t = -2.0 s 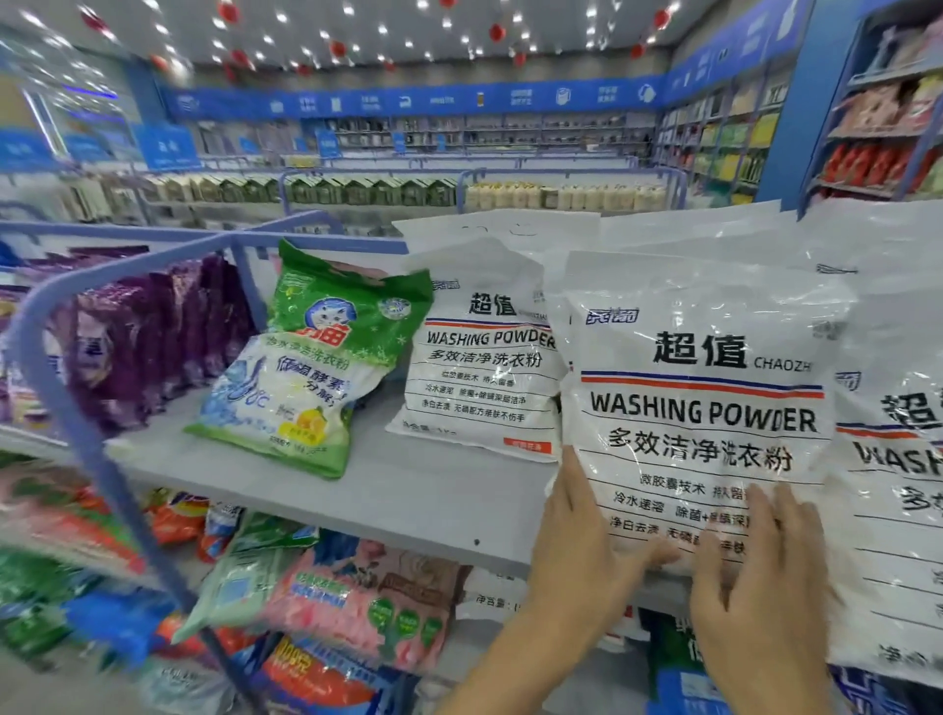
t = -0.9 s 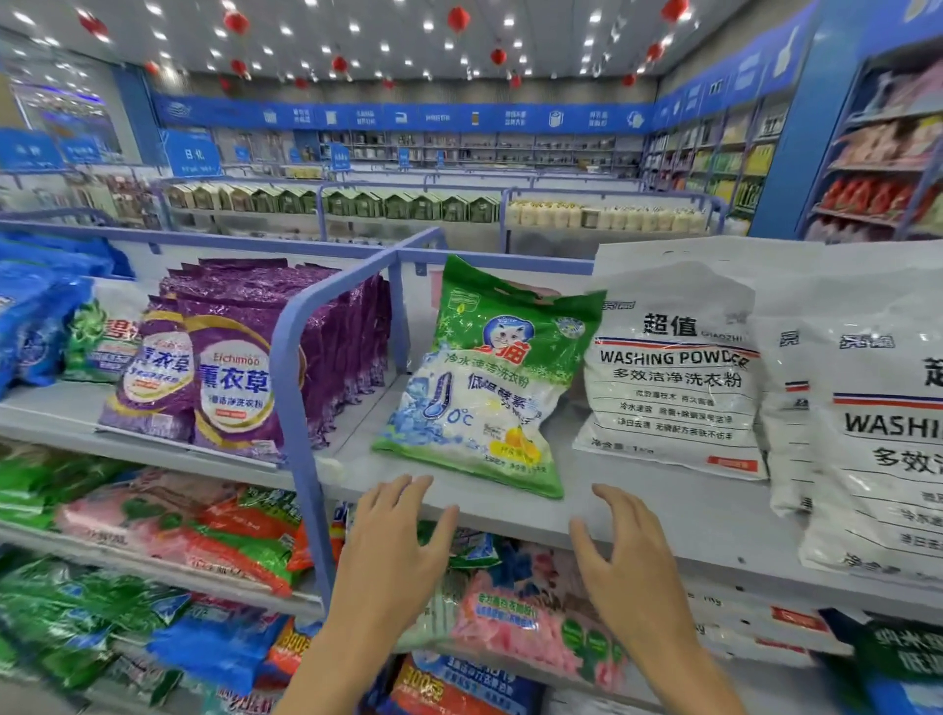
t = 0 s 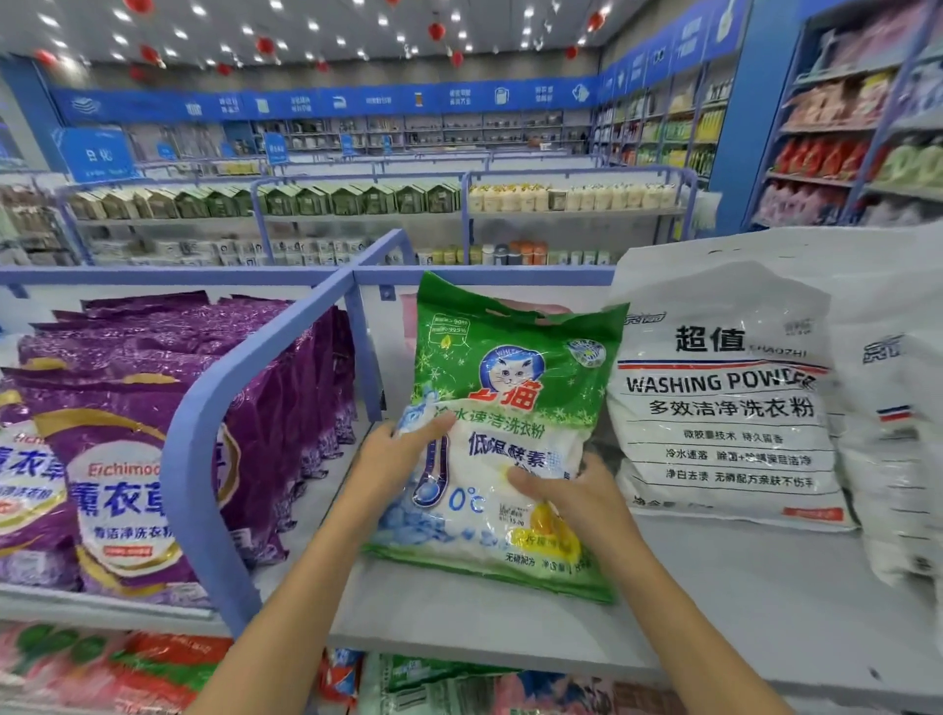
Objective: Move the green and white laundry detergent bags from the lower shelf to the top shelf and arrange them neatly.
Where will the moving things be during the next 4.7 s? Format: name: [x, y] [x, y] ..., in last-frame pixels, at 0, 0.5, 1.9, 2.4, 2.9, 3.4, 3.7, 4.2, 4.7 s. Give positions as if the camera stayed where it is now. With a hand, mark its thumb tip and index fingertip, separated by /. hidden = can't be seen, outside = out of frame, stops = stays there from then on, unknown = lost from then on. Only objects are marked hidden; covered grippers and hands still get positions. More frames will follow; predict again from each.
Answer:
green and white cat-logo detergent bag: [504, 439] [502, 476] outside outside hidden hidden outside outside outside
left hand: [456, 415]/[429, 435] [447, 466]/[449, 457] outside outside unknown
right hand: [507, 474]/[549, 452] [530, 533]/[547, 460] outside outside outside unknown

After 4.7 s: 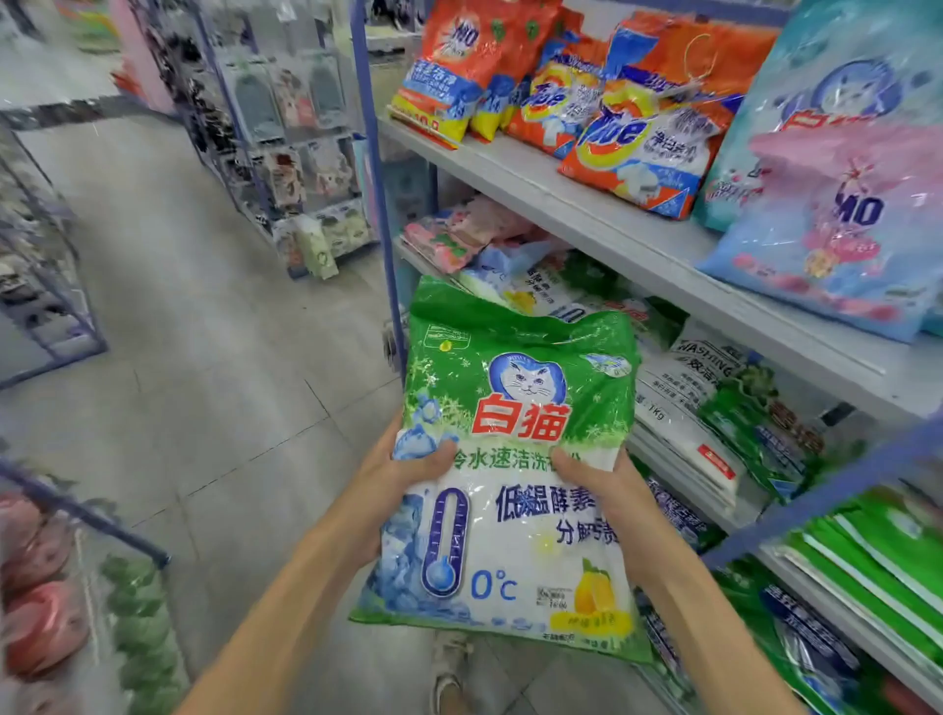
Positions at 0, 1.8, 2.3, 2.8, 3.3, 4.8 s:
green and white cat-logo detergent bag: [511, 469] [591, 321] [586, 305] stops
pink and blue OMO detergent bag: [508, 262] [508, 262] [508, 262] [508, 262] [527, 248] [503, 322]
left hand: [459, 455]/[451, 419] [565, 275]/[558, 269] [548, 318]/[564, 273] [523, 292]/[538, 274] [498, 259]/[510, 251] [467, 293]/[489, 314]
right hand: [548, 445]/[569, 414] [585, 301]/[604, 304] [609, 306]/[618, 312] [574, 310]/[581, 299] [572, 309]/[576, 297] [510, 332]/[524, 331]

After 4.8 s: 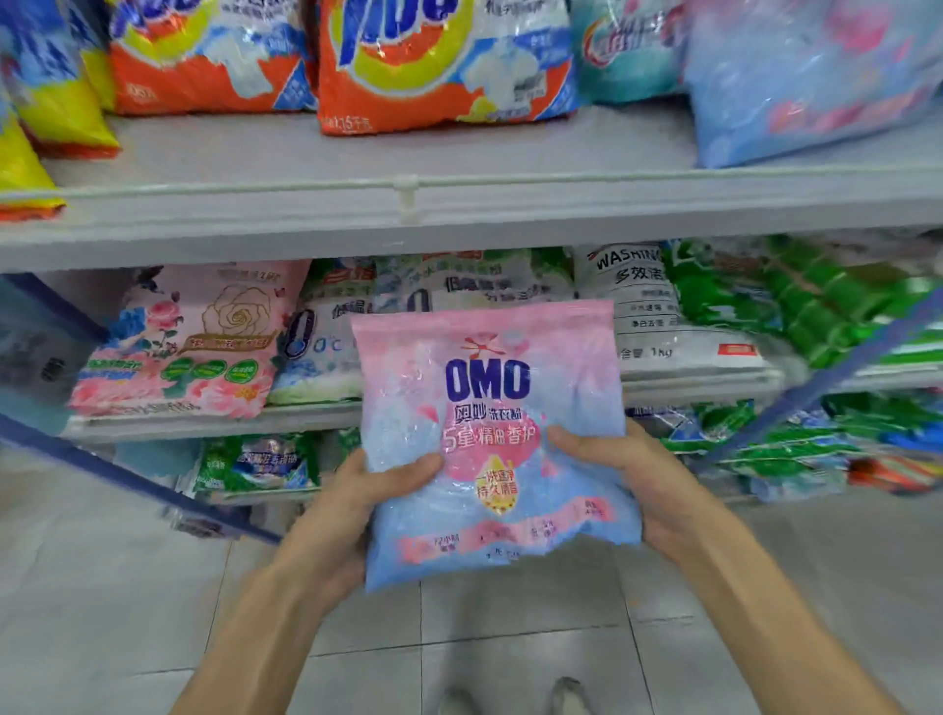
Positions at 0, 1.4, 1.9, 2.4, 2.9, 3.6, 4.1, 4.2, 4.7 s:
pink and blue OMO detergent bag: [494, 435] outside outside outside outside outside outside outside outside
left hand: [459, 476]/[459, 443] outside outside outside outside outside outside outside outside
right hand: [540, 448]/[526, 418] outside outside outside outside outside outside outside outside

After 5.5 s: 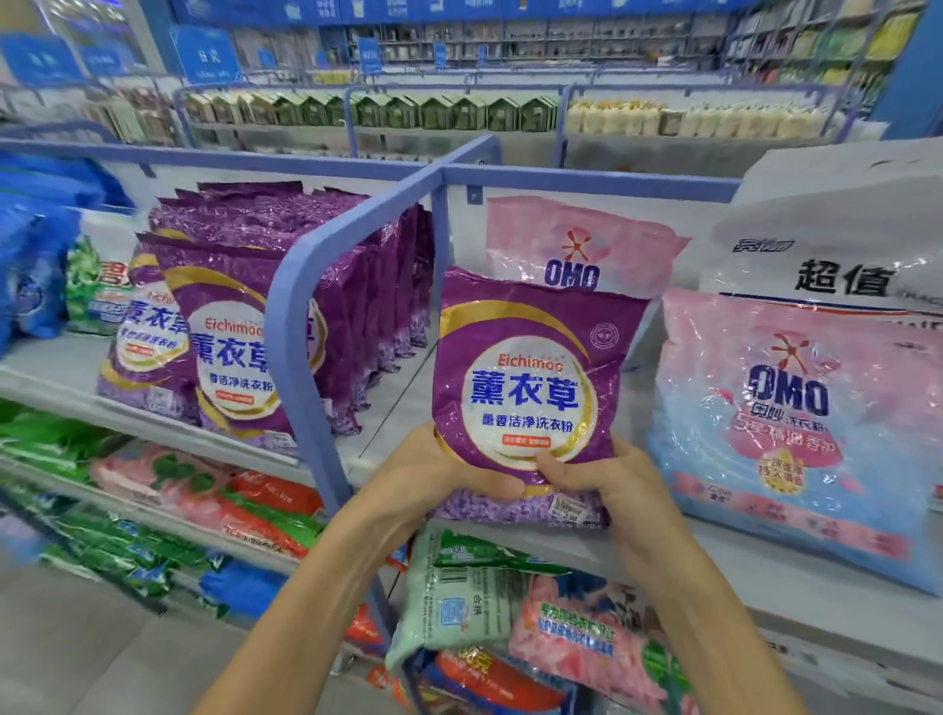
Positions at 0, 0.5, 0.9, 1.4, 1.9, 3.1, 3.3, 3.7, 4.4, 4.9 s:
purple lavender detergent bag: [530, 398] [350, 415] [162, 418] [119, 348] [142, 325] [156, 331] [142, 332] [129, 329] stops
left hand: [516, 505]/[520, 432] [301, 511]/[324, 455] [92, 476]/[140, 452] [39, 434]/[78, 369] [71, 382]/[88, 343] [88, 372]/[98, 343] [69, 328]/[81, 364] [64, 270]/[87, 287] [62, 292]/[64, 269] [185, 487]/[197, 437]
right hand: [534, 472]/[541, 429] [338, 498]/[354, 441] [121, 484]/[160, 436] [104, 383]/[138, 355] [70, 400]/[154, 349] [115, 382]/[150, 363] [127, 343]/[150, 379] [130, 288]/[140, 325] [145, 317]/[185, 309] [232, 502]/[282, 468]

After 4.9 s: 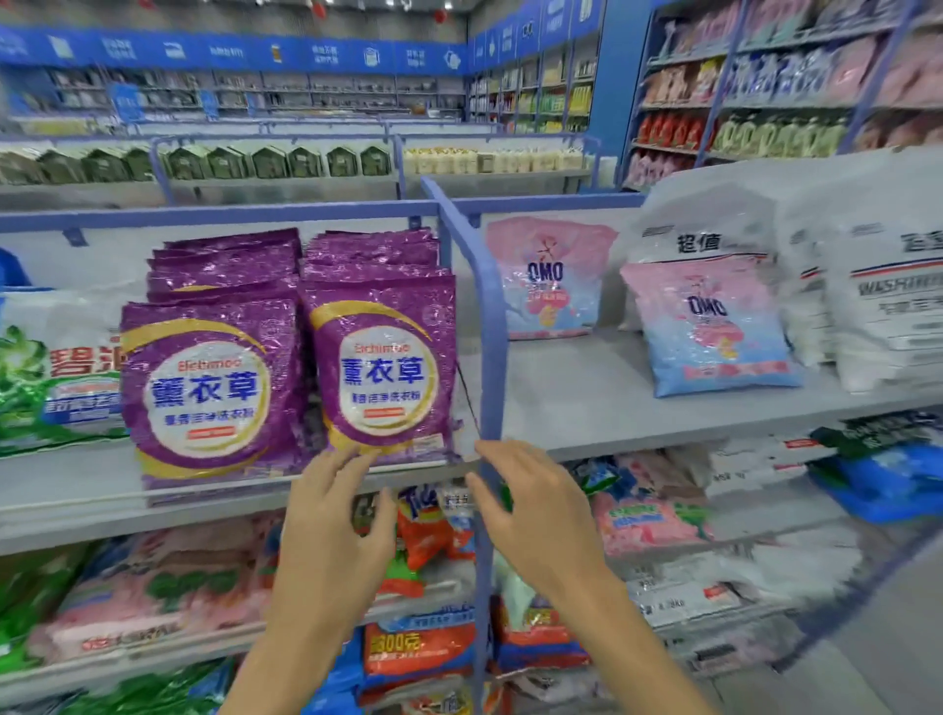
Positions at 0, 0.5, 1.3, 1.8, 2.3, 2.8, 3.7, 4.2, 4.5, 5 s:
pink and blue OMO detergent bag: [710, 324] [710, 324] [699, 337] [596, 326] [540, 300] [541, 300] [549, 288] stops
left hand: [390, 500]/[378, 456] [649, 466]/[644, 429] [706, 336]/[644, 309] [591, 314]/[579, 320] [520, 264]/[517, 272] [558, 344]/[510, 323] [631, 504]/[589, 478] outside outside [553, 543]/[518, 523]
right hand: [471, 476]/[474, 447] [725, 443]/[725, 418] [733, 345]/[747, 334] [651, 319]/[640, 314] [582, 283]/[580, 280] [587, 343]/[602, 315] [696, 481]/[677, 449] [554, 629]/[529, 584] [497, 645]/[487, 598] [578, 493]/[594, 484]

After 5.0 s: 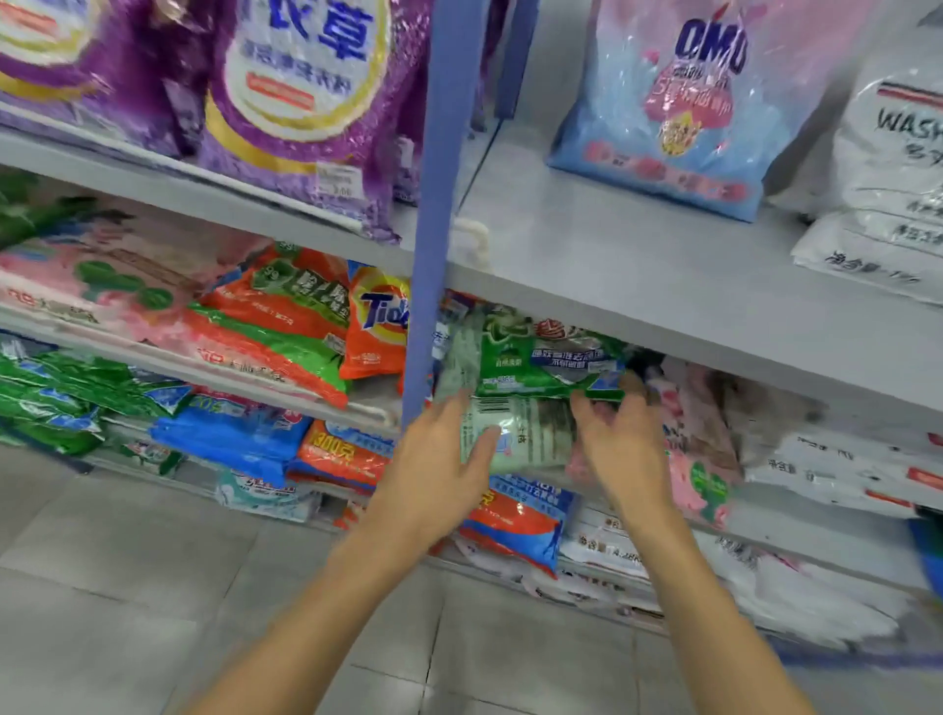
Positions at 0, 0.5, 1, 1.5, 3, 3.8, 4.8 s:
small green and white Ariel detergent bag: [550, 357] [554, 352] [578, 427] [347, 527] outside outside outside
left hand: [496, 422]/[470, 381] [518, 362]/[478, 353] [542, 487]/[549, 448] [299, 691]/[299, 529] outside outside outside
right hand: [568, 383]/[601, 388] [571, 355]/[614, 371] [604, 466]/[597, 422] [405, 518]/[410, 467] outside outside outside

